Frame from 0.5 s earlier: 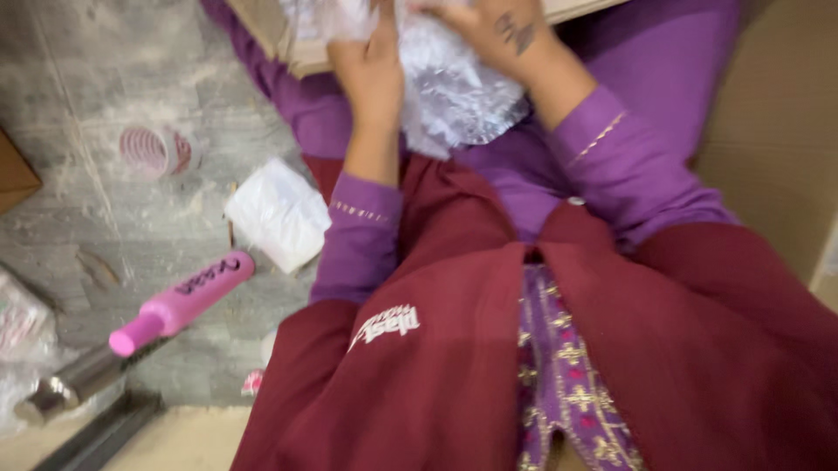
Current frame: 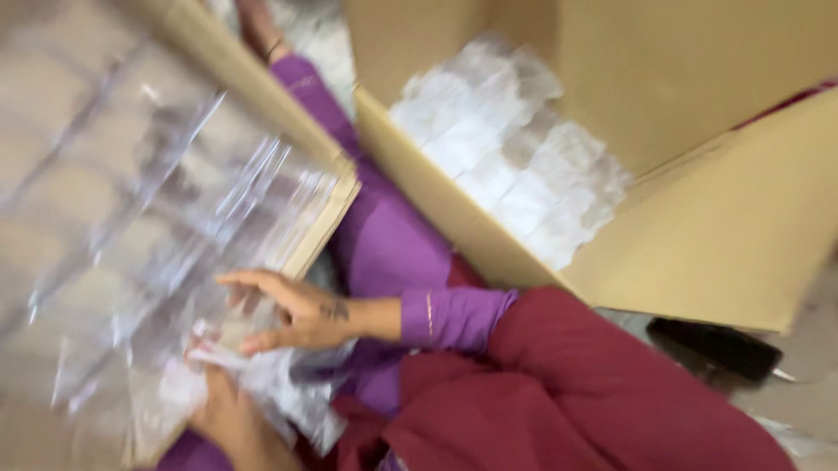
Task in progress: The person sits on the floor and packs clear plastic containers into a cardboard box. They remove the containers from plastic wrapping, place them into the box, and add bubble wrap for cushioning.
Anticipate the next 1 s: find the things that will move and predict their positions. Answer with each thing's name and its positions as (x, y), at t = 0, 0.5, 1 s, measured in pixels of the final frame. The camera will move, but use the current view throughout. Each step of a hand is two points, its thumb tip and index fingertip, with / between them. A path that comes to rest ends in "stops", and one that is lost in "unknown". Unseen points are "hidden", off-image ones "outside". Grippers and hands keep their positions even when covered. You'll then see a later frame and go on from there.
clear plastic container: (246, 318) (277, 285) (275, 349)
thin clear plastic bag: (262, 379) (268, 355) (213, 356)
left hand: (213, 345)/(210, 335) (227, 315)/(231, 307) (221, 299)/(245, 294)
right hand: (253, 354)/(224, 278) (288, 313)/(265, 242) (287, 334)/(265, 331)

